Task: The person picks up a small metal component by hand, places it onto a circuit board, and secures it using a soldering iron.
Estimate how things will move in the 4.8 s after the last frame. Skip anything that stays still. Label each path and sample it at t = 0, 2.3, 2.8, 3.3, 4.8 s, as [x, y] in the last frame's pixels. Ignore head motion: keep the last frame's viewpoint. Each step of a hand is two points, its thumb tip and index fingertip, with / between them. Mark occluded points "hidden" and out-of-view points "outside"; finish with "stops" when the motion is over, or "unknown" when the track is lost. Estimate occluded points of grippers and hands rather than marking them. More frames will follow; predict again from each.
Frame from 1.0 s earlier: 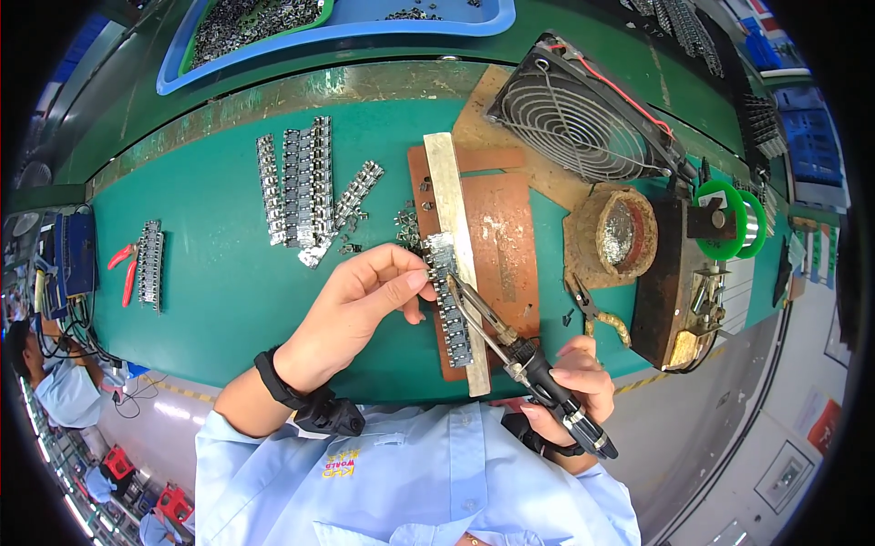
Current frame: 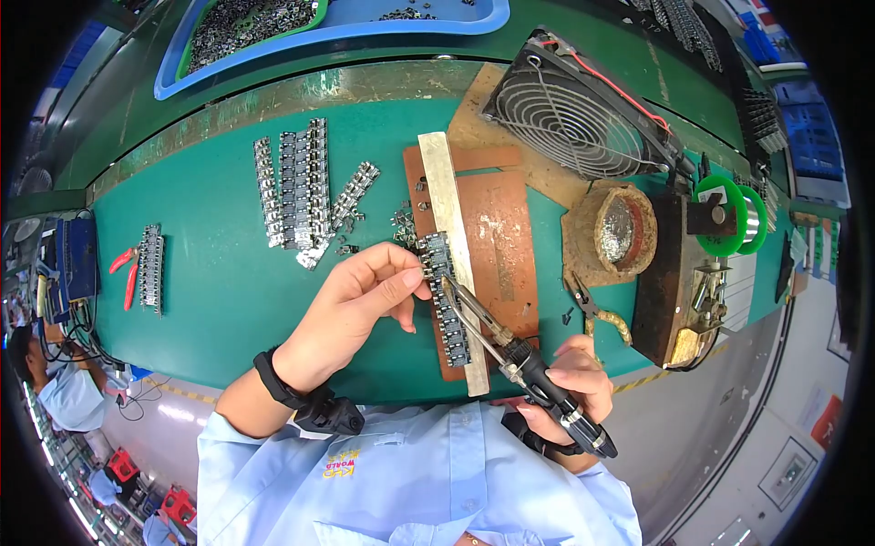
black-handled soldering iron: [522, 360] [526, 361] [513, 361] [511, 362] [553, 347]
right hand: [507, 408]/[553, 372] [516, 407]/[556, 373] [506, 405]/[543, 372] [502, 406]/[538, 374] [530, 375]/[564, 350]

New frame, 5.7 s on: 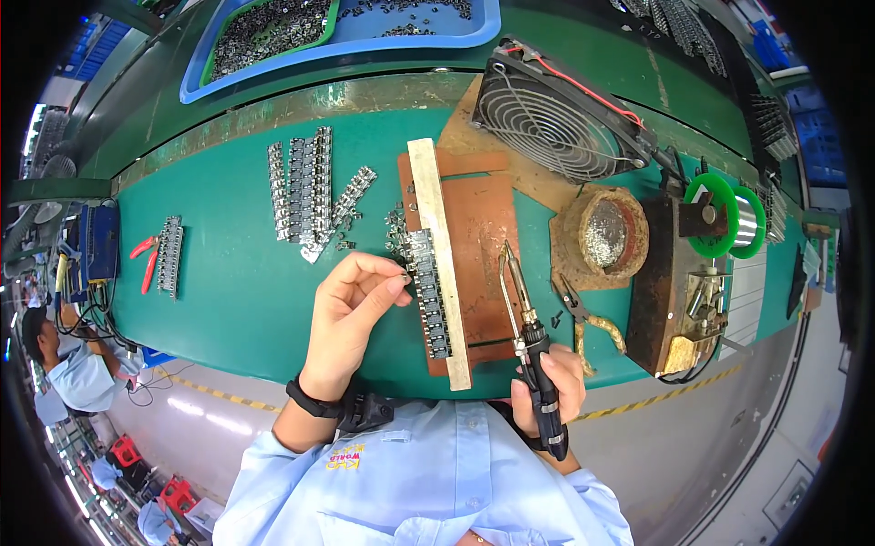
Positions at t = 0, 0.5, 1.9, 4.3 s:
left hand: [398, 282]/[397, 272] [409, 283]/[400, 270] [409, 283]/[400, 270] [406, 279]/[411, 284]

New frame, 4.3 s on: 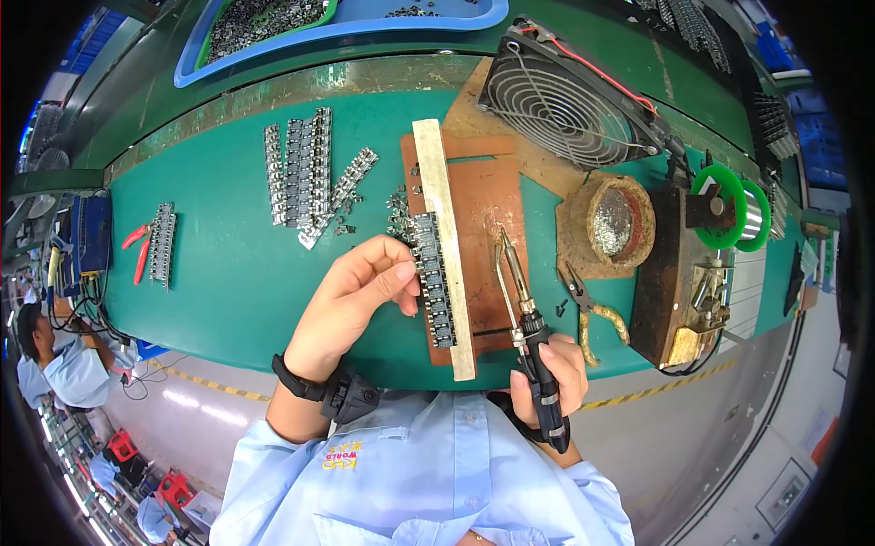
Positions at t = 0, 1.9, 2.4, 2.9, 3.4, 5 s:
black-handled soldering iron: [535, 333] [517, 348] [508, 350] [503, 351] [609, 343] [551, 338]
right hand: [508, 371]/[541, 347] [507, 398]/[531, 353] [501, 392]/[522, 356] [498, 396]/[519, 359] [574, 364]/[612, 347] [524, 370]/[562, 344]

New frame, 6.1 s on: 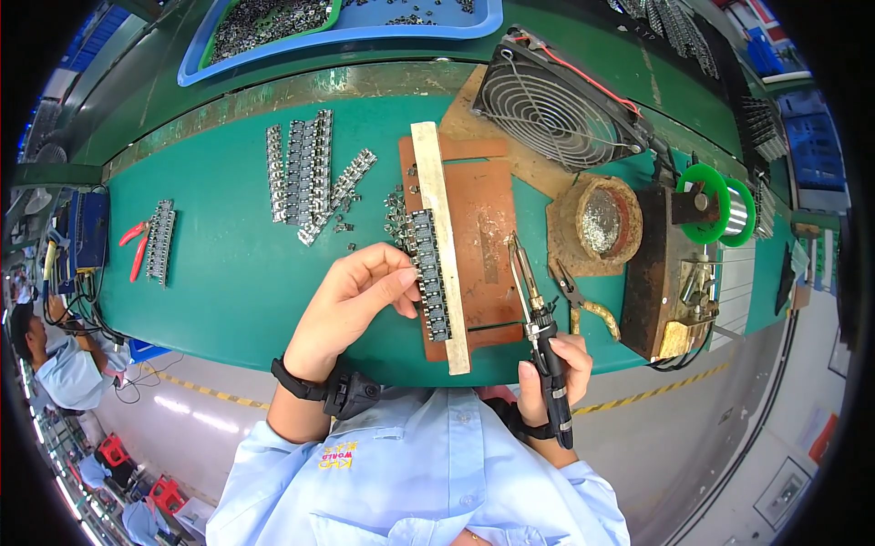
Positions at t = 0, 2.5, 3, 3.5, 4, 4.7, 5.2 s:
black-handled soldering iron: [543, 334] [507, 351] [506, 352] [557, 343] [543, 333] [536, 335] [535, 332]
small metal component: hidden hidden hidden hidden hidden [406, 265] [416, 283]
right hand: [518, 365]/[553, 341] [498, 389]/[526, 355] [498, 388]/[522, 355] [534, 388]/[568, 348] [519, 359]/[552, 340] [512, 359]/[546, 341] [511, 358]/[544, 340]

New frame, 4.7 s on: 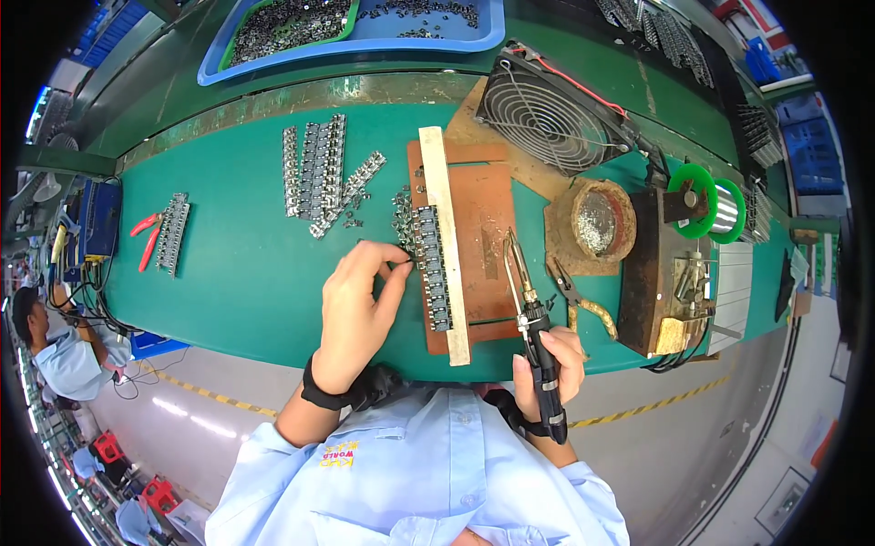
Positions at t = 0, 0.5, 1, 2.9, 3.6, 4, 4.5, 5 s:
black-handled soldering iron: [535, 329] [534, 327] [533, 327] [510, 355] [504, 355] [541, 343] [547, 332] [543, 331]
small metal component: [412, 261] [420, 276] [424, 280] [428, 279] [426, 280] [427, 279] hidden hidden
left hand: [405, 277]/[400, 268] [415, 282]/[408, 274] [417, 280]/[408, 270] [419, 281]/[405, 264] [419, 280]/[405, 265] [418, 280]/[406, 265] [382, 262]/[377, 254] [396, 258]/[394, 247]
right hand: [512, 353]/[544, 334] [511, 353]/[543, 334] [510, 356]/[543, 335] [508, 390]/[527, 357] [502, 391]/[519, 357] [525, 385]/[552, 349] [533, 367]/[559, 335] [529, 366]/[555, 336]

